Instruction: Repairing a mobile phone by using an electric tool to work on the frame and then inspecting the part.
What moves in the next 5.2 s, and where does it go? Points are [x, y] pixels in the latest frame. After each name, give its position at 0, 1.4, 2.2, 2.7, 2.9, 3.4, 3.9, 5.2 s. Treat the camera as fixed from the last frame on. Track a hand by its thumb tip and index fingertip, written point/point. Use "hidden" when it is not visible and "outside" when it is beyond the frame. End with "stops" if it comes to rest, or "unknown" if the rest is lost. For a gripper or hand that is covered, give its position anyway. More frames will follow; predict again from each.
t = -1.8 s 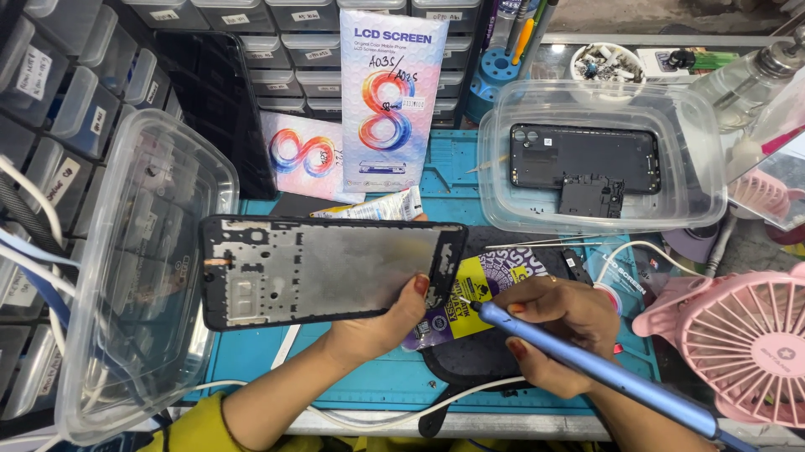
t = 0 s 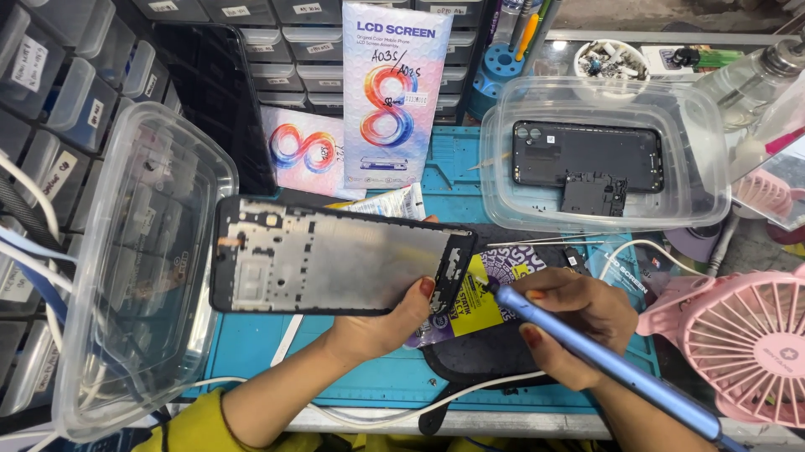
black and silver phone frame: [340, 262] [344, 255] [343, 255] [345, 251] [346, 249] [354, 290] [329, 282] [331, 291]
blue pen-shaped electric tool: [604, 357] [613, 357] [612, 357] [604, 353] [608, 358] [600, 343] [598, 363] [586, 363]
left hand: [430, 292]/[434, 239] [431, 291]/[431, 242] [431, 292]/[436, 261] [429, 296]/[424, 269] [429, 289]/[431, 256] [411, 271]/[455, 276] [424, 289]/[426, 235] [427, 290]/[430, 230]
right hand: [526, 327]/[541, 309] [539, 322]/[554, 306] [539, 323]/[553, 306] [540, 315]/[556, 294] [541, 323]/[554, 301] [572, 325]/[557, 276] [534, 335]/[533, 317] [522, 336]/[522, 324]

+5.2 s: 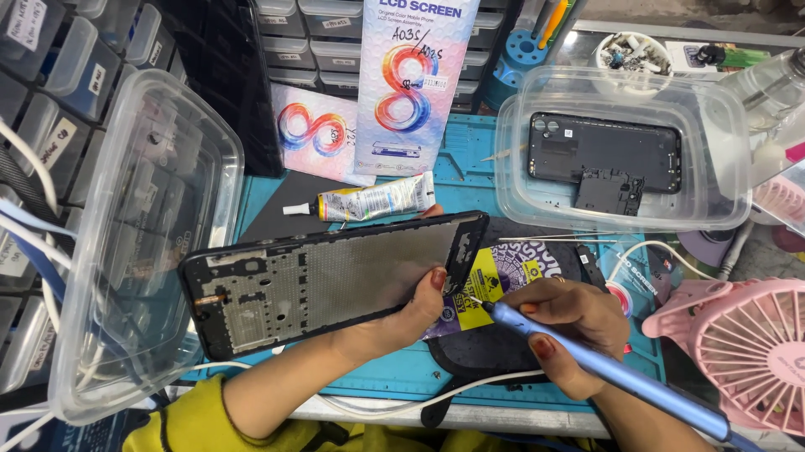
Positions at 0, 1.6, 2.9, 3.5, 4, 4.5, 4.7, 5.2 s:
black and silver phone frame: [340, 280] [337, 285] [332, 290] [332, 290] [337, 305] [343, 310] [357, 322] [506, 344]
blue pen-shaped electric tool: [604, 365] [590, 374] [590, 373] [583, 374] [576, 374] [576, 387] [616, 354] [642, 314]
left hand: [439, 283]/[444, 221] [441, 278]/[443, 220] [439, 278]/[442, 221] [441, 277]/[439, 220] [451, 286]/[454, 234] [449, 273]/[446, 228] [460, 304]/[440, 224] [473, 287]/[496, 230]
right hand: [538, 335]/[536, 323] [528, 342]/[537, 322] [526, 342]/[537, 320] [528, 344]/[539, 322] [521, 348]/[534, 325] [525, 366]/[530, 334] [586, 338]/[586, 293] [564, 284]/[593, 264]

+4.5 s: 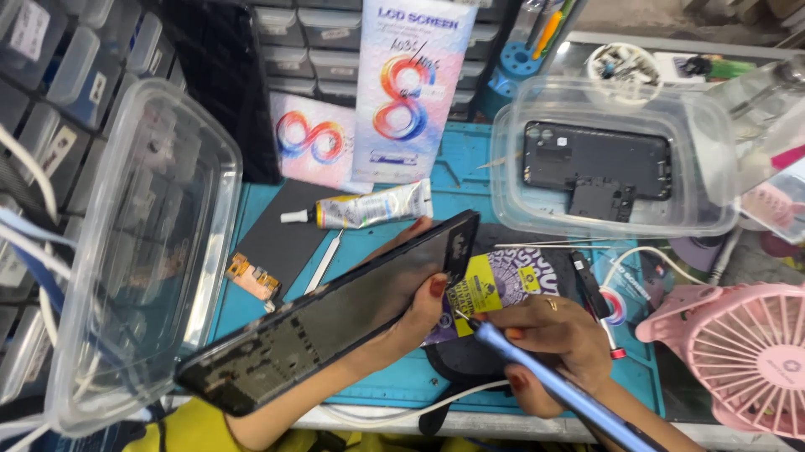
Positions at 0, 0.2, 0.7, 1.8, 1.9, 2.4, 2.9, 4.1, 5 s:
black and silver phone frame: [337, 316] [350, 327] [498, 349] [454, 312] [449, 306] [445, 304] [444, 301] stops
blue pen-shaped electric tool: [566, 389] [604, 357] [629, 317] [648, 307] [643, 315] [639, 297] [635, 287] [633, 280] [631, 278]
left hand: [442, 279]/[438, 234] [452, 309]/[432, 231] [465, 292]/[487, 236] [429, 254]/[501, 278] [426, 247]/[499, 271] [426, 244]/[490, 268] [421, 231]/[487, 274] [419, 231]/[484, 268] [422, 230]/[485, 267]
right hand: [516, 370]/[521, 338] [575, 341]/[575, 298] [553, 289]/[581, 269] [595, 262]/[589, 231] [566, 261]/[577, 242] [556, 239]/[565, 263] [563, 235]/[567, 256] [561, 237]/[567, 257] [556, 233]/[562, 256]

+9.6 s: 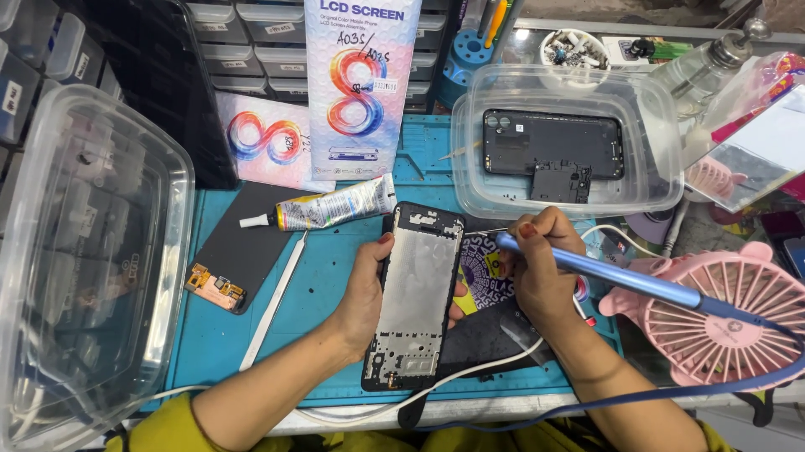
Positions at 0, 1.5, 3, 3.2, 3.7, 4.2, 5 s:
blue pen-shaped electric tool: [595, 267] [594, 267] [579, 330] [577, 327] [552, 332] [561, 330] [640, 324]
left hand: [391, 229]/[455, 265] [392, 231]/[456, 266] [373, 284]/[387, 295] [381, 291]/[393, 299] [385, 273]/[469, 287] [364, 241]/[459, 259] [374, 252]/[467, 278]
right hand: [524, 224]/[531, 246] [522, 225]/[527, 246] [477, 284]/[487, 240] [477, 259]/[479, 254] [500, 258]/[499, 268] [500, 260]/[513, 254] [554, 266]/[555, 261]

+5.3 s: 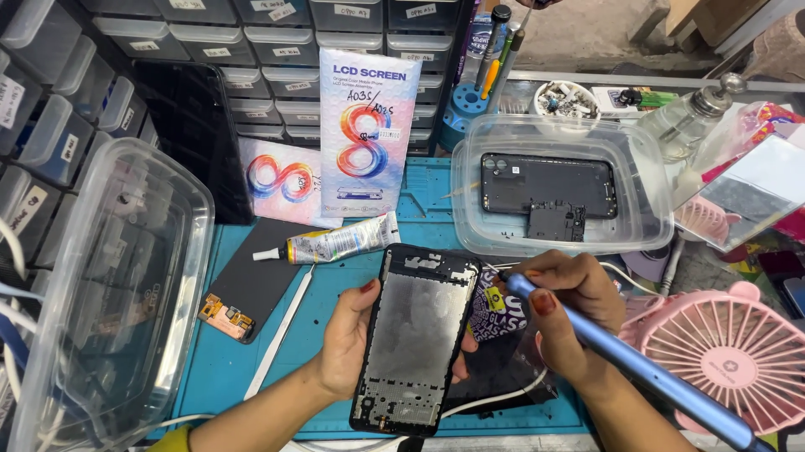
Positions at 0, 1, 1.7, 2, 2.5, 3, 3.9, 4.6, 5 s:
blue pen-shaped electric tool: [623, 354] [609, 359] [606, 359] [601, 356] [595, 359] [592, 359] [520, 361] [509, 361] [508, 360]
left hand: [376, 283]/[463, 304] [376, 280]/[458, 299] [376, 280]/[461, 300] [380, 282]/[466, 304] [375, 277]/[460, 297] [375, 278]/[460, 297] [372, 323]/[405, 308] [364, 335]/[364, 340] [365, 336]/[367, 344]
right hand: [540, 296]/[543, 290] [534, 297]/[545, 297] [530, 296]/[542, 296] [526, 294]/[538, 293] [524, 296]/[535, 294] [519, 297]/[531, 293] [466, 313]/[496, 303] [446, 304]/[476, 295] [446, 304]/[478, 295]

